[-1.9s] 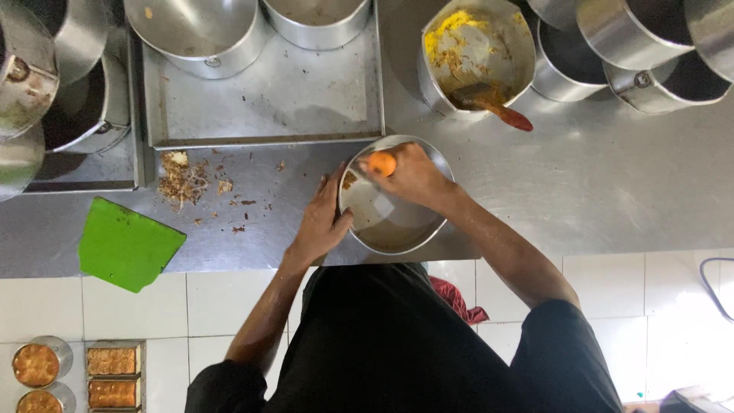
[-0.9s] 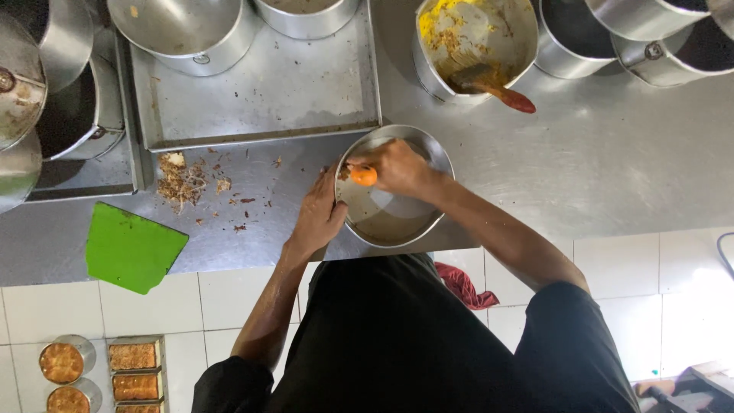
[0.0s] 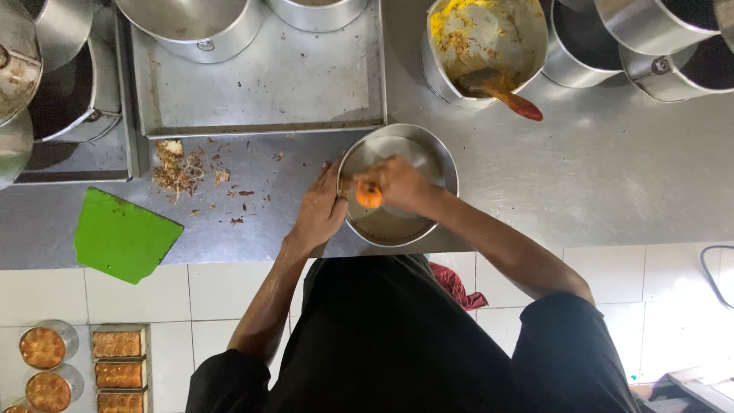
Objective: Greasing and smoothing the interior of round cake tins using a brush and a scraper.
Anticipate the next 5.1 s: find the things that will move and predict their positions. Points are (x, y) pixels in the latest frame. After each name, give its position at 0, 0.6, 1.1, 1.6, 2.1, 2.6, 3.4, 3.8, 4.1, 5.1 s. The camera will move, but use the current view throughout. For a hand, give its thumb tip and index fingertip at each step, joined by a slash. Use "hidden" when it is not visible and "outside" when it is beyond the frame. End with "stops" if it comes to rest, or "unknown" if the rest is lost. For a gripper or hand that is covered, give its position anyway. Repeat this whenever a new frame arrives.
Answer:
orange-handled metal scraper: (364, 189) (373, 197) (398, 170) (399, 158) (373, 211) (375, 153) (396, 147) (359, 167) (360, 163) (359, 176)
left hand: (341, 196)/(340, 156) (339, 193)/(341, 152) (341, 192)/(345, 155) (342, 191)/(345, 155) (346, 171)/(339, 145) (358, 211)/(341, 165) (352, 197)/(333, 150) (352, 206)/(341, 155) (350, 204)/(344, 158) (338, 198)/(344, 149)
right hand: (364, 186)/(354, 175) (379, 196)/(366, 186) (396, 168)/(401, 167) (406, 169)/(398, 161) (366, 222)/(369, 213) (392, 158)/(383, 144) (378, 155)/(392, 155) (366, 172)/(365, 162) (373, 166)/(366, 154) (368, 178)/(367, 172)

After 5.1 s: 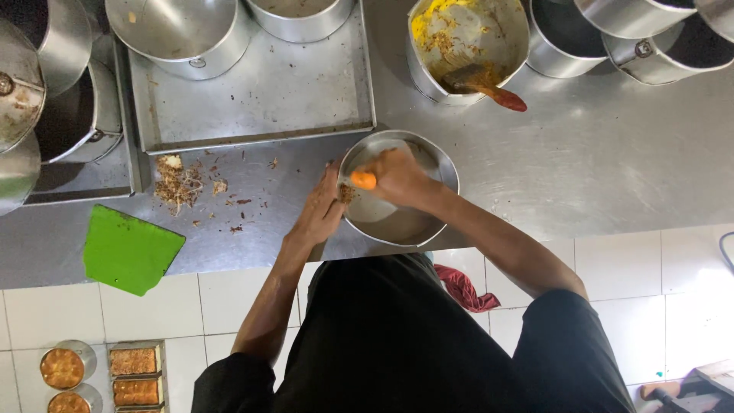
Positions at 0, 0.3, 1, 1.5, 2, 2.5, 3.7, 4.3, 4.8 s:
orange-handled metal scraper: (360, 179) (374, 163) (386, 202) (392, 155) (372, 191) (354, 190) (371, 165) (353, 174) (356, 186)
left hand: (340, 201)/(344, 153) (352, 213)/(330, 166) (341, 198)/(338, 163) (343, 185)/(343, 156) (343, 183)/(347, 157) (339, 174)/(350, 158) (369, 231)/(339, 180) (360, 237)/(334, 181) (348, 220)/(338, 160)
right hand: (369, 180)/(368, 174) (371, 169)/(380, 167) (389, 204)/(381, 202) (393, 158)/(403, 157) (372, 208)/(374, 203) (365, 192)/(363, 185) (373, 173)/(391, 169) (351, 183)/(361, 174) (347, 209)/(366, 198)

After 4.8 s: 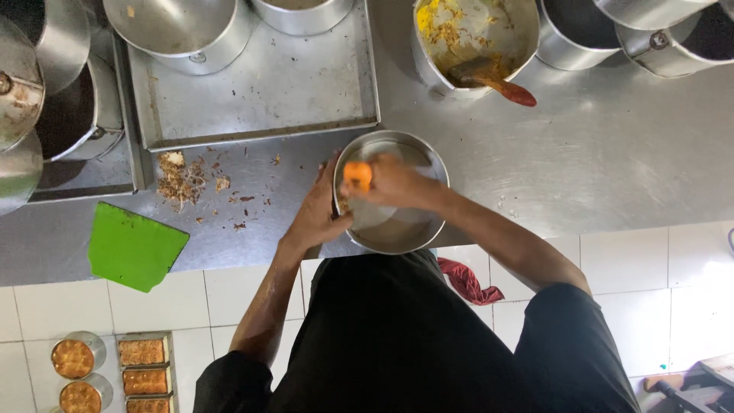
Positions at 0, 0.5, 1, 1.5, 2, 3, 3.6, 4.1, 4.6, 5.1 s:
orange-handled metal scraper: (357, 178) (358, 180) (372, 190) (386, 208) (393, 183) (379, 227) (387, 195) (361, 211) (375, 172) (346, 203)
left hand: (349, 213)/(338, 152) (339, 206)/(330, 167) (342, 188)/(350, 156) (346, 180)/(356, 147) (345, 179)/(353, 151) (351, 180)/(356, 151) (337, 199)/(338, 169) (343, 162)/(353, 141) (344, 159)/(352, 144) (349, 156)/(353, 146)
right hand: (347, 201)/(367, 190) (364, 178)/(354, 167) (368, 195)/(363, 188) (389, 213)/(383, 211) (384, 203)/(369, 195) (385, 220)/(381, 219) (383, 190)/(377, 177) (363, 208)/(364, 203) (360, 184)/(368, 179) (356, 209)/(355, 198)

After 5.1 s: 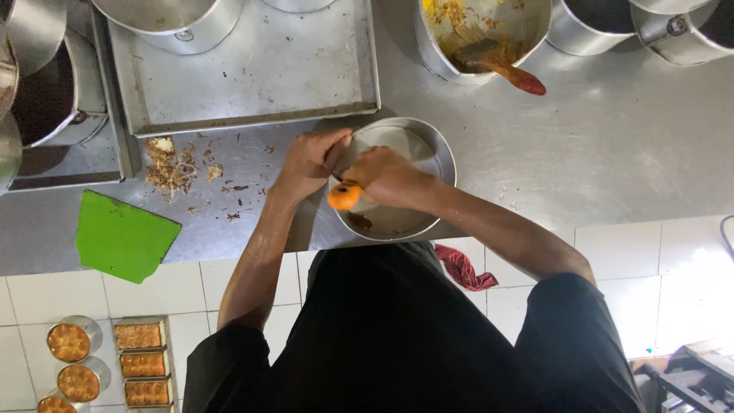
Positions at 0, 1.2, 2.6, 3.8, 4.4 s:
orange-handled metal scraper: (344, 192) (338, 220) (368, 205) (370, 213) (347, 209)
right hand: (355, 198)/(353, 187) (356, 210)/(360, 207) (359, 208)/(370, 205) (365, 208)/(360, 207) (362, 208)/(360, 206)

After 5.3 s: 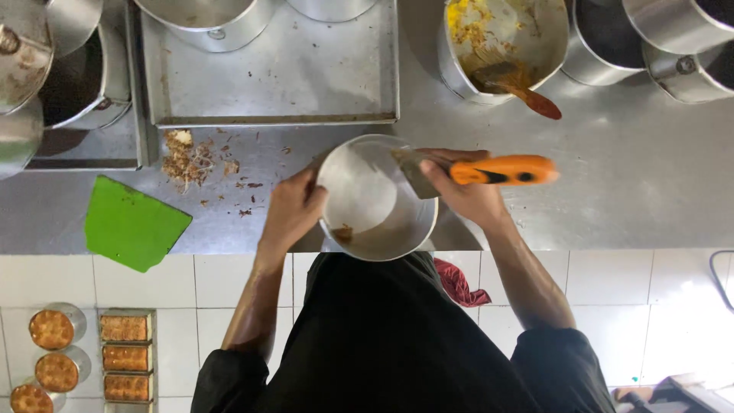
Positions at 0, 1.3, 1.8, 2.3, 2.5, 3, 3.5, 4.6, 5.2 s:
round metal cake tin: (376, 197) (155, 145) (171, 122) (265, 125) (301, 136) (376, 174) (386, 170) (393, 190) (398, 180)
orange-handled metal scraper: (468, 172) (484, 148) (430, 86) (410, 83) (412, 80) (423, 103) stops
red-handled pastry brush: (518, 89) (518, 89) (518, 89) (518, 89) (518, 89) (543, 69) (562, 6) (558, 109) (413, 212)
left hand: (320, 187)/(315, 190) (210, 195)/(155, 180) (232, 191)/(137, 177) (240, 186)/(211, 147) (253, 182)/(246, 147) (326, 183)/(331, 166) (336, 172)/(334, 157) (332, 163)/(317, 139) (352, 147)/(351, 133)
right hand: (421, 171)/(418, 159) (448, 138)/(447, 130) (396, 86)/(404, 68) (454, 81)/(443, 68) (452, 95)/(441, 90) (526, 67)/(535, 56) (539, 22)/outside (578, 102)/(571, 92) (414, 212)/(396, 194)

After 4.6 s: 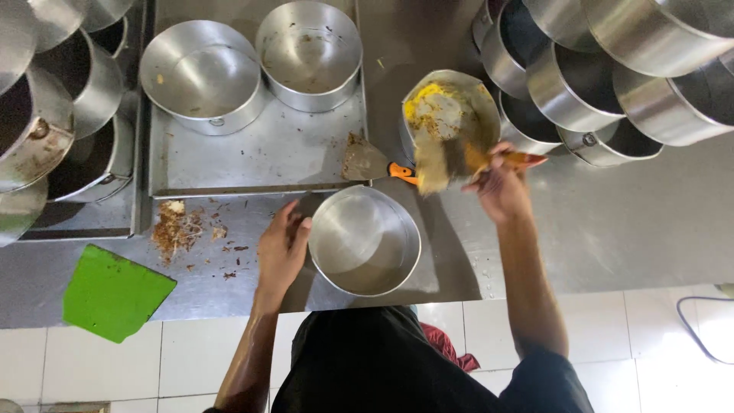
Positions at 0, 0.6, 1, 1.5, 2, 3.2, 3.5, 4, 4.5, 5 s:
round metal cake tin: (364, 241) (368, 234) (367, 238) (364, 238) (367, 239) (363, 237) (359, 240) (357, 237) (358, 244) (367, 259)
red-handled pastry brush: (478, 161) (383, 245) (364, 247) (384, 232) (357, 266) (384, 224) (360, 258) (383, 217) (352, 239) (364, 267)
left hand: (308, 220)/(294, 201) (325, 207)/(324, 195) (325, 211)/(328, 199) (324, 211)/(328, 197) (324, 212)/(327, 198) (313, 237)/(301, 218) (307, 246)/(303, 223) (325, 264)/(297, 230) (315, 263)/(300, 226) (318, 241)/(331, 210)
right hand: (502, 159)/(496, 152) (383, 257)/(366, 242) (364, 261)/(347, 251) (389, 239)/(366, 220) (366, 278)/(338, 281) (377, 226)/(363, 213) (365, 259)/(341, 255) (383, 217)/(374, 205) (350, 237)/(337, 227) (360, 276)/(346, 278)

